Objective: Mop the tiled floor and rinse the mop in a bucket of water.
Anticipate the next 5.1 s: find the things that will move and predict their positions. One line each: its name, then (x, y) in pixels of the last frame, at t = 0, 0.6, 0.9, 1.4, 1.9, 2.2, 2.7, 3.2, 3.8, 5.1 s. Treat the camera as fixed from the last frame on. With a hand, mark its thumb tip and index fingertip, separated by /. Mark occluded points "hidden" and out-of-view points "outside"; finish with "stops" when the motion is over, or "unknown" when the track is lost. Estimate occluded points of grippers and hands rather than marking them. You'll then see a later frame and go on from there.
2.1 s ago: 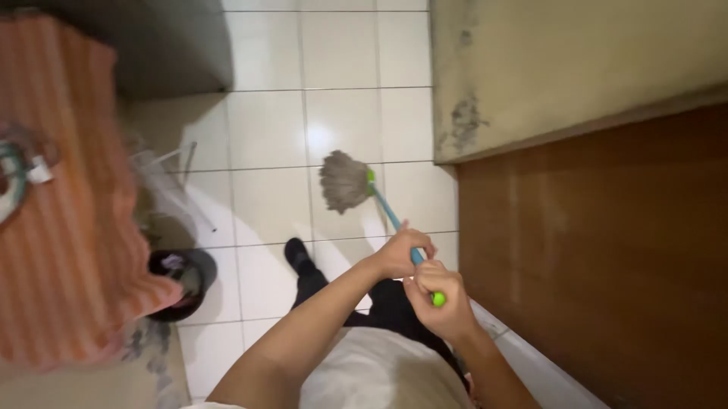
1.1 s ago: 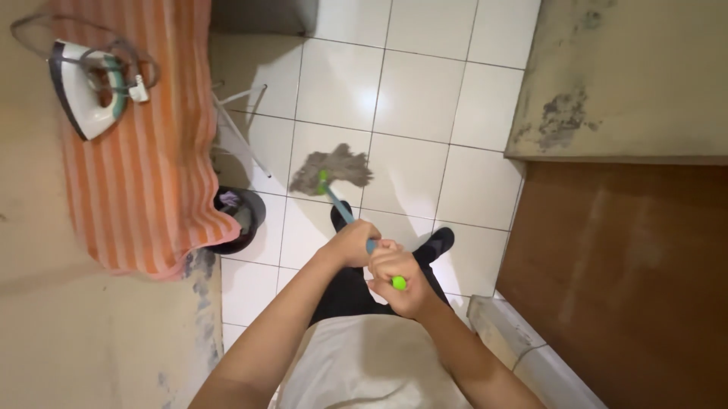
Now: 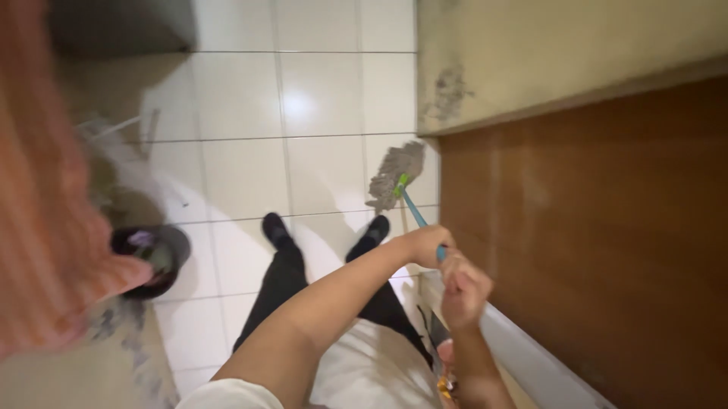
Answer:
string mop with blue handle: (414, 211) (214, 203) (285, 194) (492, 207) (429, 210) (334, 214) (488, 236) (474, 280) (291, 358) outside
left hand: (447, 265)/(443, 257) (288, 214)/(280, 204) (354, 214)/(350, 201) (488, 253)/(470, 252) (459, 247)/(445, 248) (384, 239)/(374, 237) (503, 266)/(490, 266) (493, 310)/(470, 306) (340, 349)/(333, 340) outside
right hand: (458, 272)/(457, 287) (305, 239)/(298, 244) (377, 247)/(382, 251) (496, 296)/(501, 301) (498, 294)/(503, 290) (422, 251)/(426, 263) (538, 316)/(541, 322) (524, 385)/(531, 378) (367, 400)/(370, 405) outside

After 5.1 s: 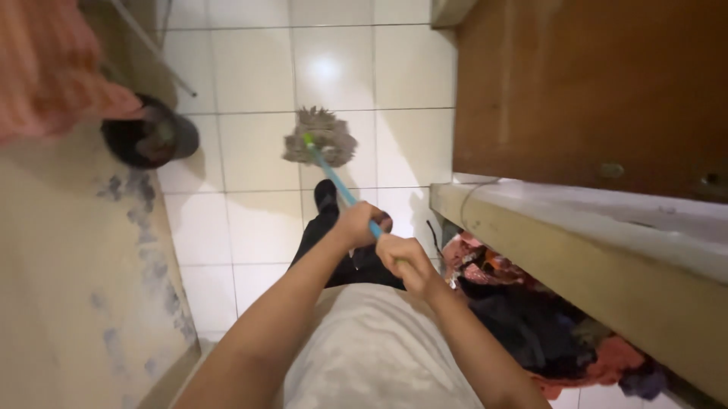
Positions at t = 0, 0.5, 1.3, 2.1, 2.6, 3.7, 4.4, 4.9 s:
string mop with blue handle: (334, 180) (309, 194) (266, 184) (133, 193) (208, 177) (258, 201) (220, 177) (347, 188)
left hand: (388, 222)/(370, 227) (375, 206)/(361, 194) (351, 220)/(334, 223) (232, 212)/(223, 212) (271, 230)/(250, 227) (309, 258)/(291, 249) (285, 222)/(275, 222) (397, 228)/(381, 228)
right hand: (393, 272)/(401, 269) (402, 232)/(393, 234) (328, 248)/(341, 249) (166, 239)/(182, 252) (164, 272)/(180, 275) (212, 302)/(223, 313) (257, 256)/(269, 265) (387, 276)/(395, 286)

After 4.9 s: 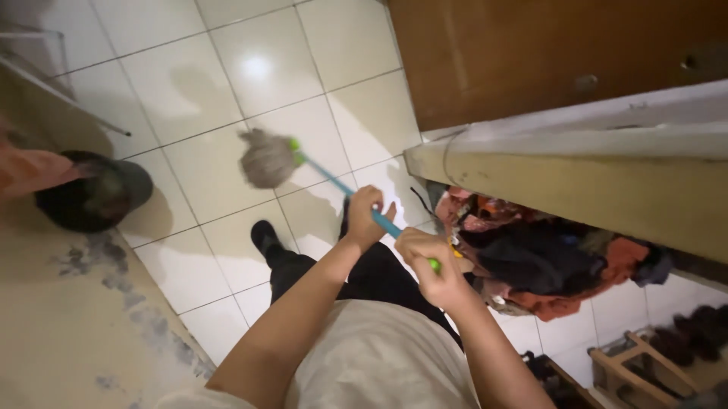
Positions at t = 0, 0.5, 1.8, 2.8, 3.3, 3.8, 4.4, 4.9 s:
string mop with blue handle: (334, 181) (437, 169) (431, 133) (265, 211) (367, 206) (228, 306) (164, 365) (227, 354)
left hand: (395, 204)/(379, 210) (463, 212)/(454, 213) (455, 172)/(432, 177) (346, 190)/(327, 200) (435, 216)/(413, 225) (307, 290)/(296, 300) (263, 326)/(253, 337) (308, 363)/(299, 363)
right hand: (410, 257)/(421, 264) (467, 264)/(477, 261) (443, 229)/(453, 230) (375, 205)/(386, 214) (444, 286)/(453, 291) (299, 380)/(312, 368) outside outside

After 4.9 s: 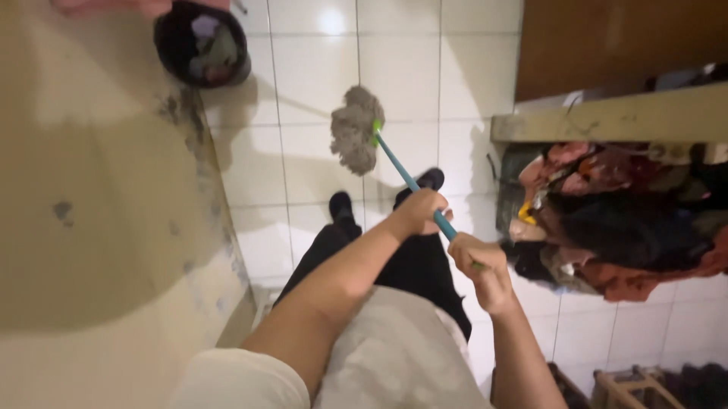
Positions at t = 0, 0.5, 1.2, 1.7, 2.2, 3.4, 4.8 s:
string mop with blue handle: (404, 173) (291, 183) (527, 216) (540, 226) (330, 224) (382, 222) (521, 278)
left hand: (450, 224)/(439, 224) (333, 198)/(325, 199) (540, 245)/(529, 247) (546, 257)/(531, 259) (380, 223)/(369, 228) (405, 236)/(399, 227) (534, 291)/(505, 297)
right hand: (478, 263)/(481, 273) (360, 228)/(362, 232) (590, 323)/(593, 326) (609, 328)/(612, 325) (430, 254)/(437, 259) (469, 276)/(465, 278) (592, 386)/(595, 378)

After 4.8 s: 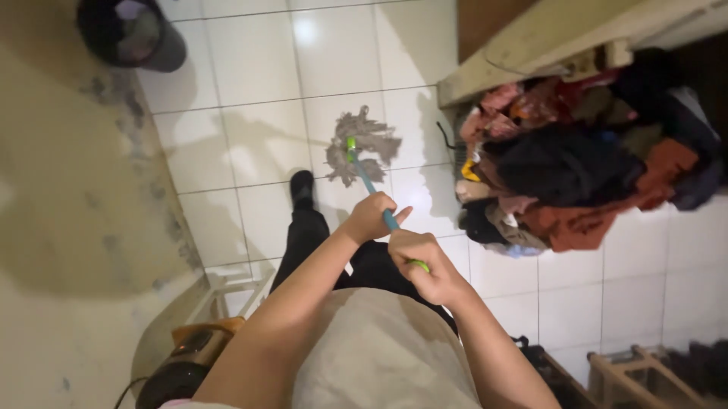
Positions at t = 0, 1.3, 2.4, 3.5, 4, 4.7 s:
string mop with blue handle: (366, 181) (436, 129) (202, 96) (235, 56) (184, 108) (504, 117)
left hand: (410, 210)/(383, 220) (450, 187)/(425, 186) (288, 146)/(279, 145) (310, 120)/(286, 127) (262, 133)/(252, 136) (520, 166)/(501, 168)
right hand: (409, 270)/(417, 264) (405, 203)/(409, 210) (280, 122)/(285, 142) (277, 99)/(296, 112) (254, 126)/(265, 135) (524, 173)/(529, 181)

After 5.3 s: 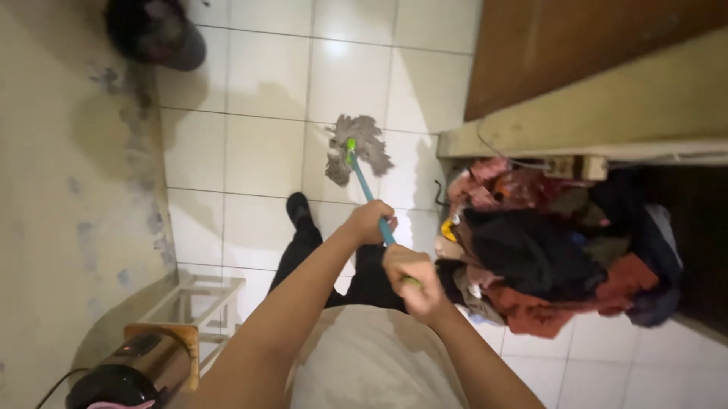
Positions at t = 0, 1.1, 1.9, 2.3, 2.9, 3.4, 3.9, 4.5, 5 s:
string mop with blue handle: (364, 185) (242, 167) (238, 160) (181, 139) (185, 142) (136, 131) (100, 187) (130, 173) (103, 169)
left hand: (393, 223)/(384, 225) (321, 200)/(317, 195) (317, 193)/(306, 201) (258, 185)/(243, 156) (275, 170)/(258, 179) (226, 158)/(214, 166) (198, 199)/(195, 211) (244, 186)/(232, 199) (213, 192)/(211, 191)
right hand: (400, 287)/(408, 285) (304, 243)/(320, 253) (271, 242)/(285, 242) (232, 186)/(244, 195) (223, 201)/(239, 207) (169, 196)/(181, 196) (133, 242)/(145, 239) (164, 228)/(181, 228) (139, 222)/(148, 221)

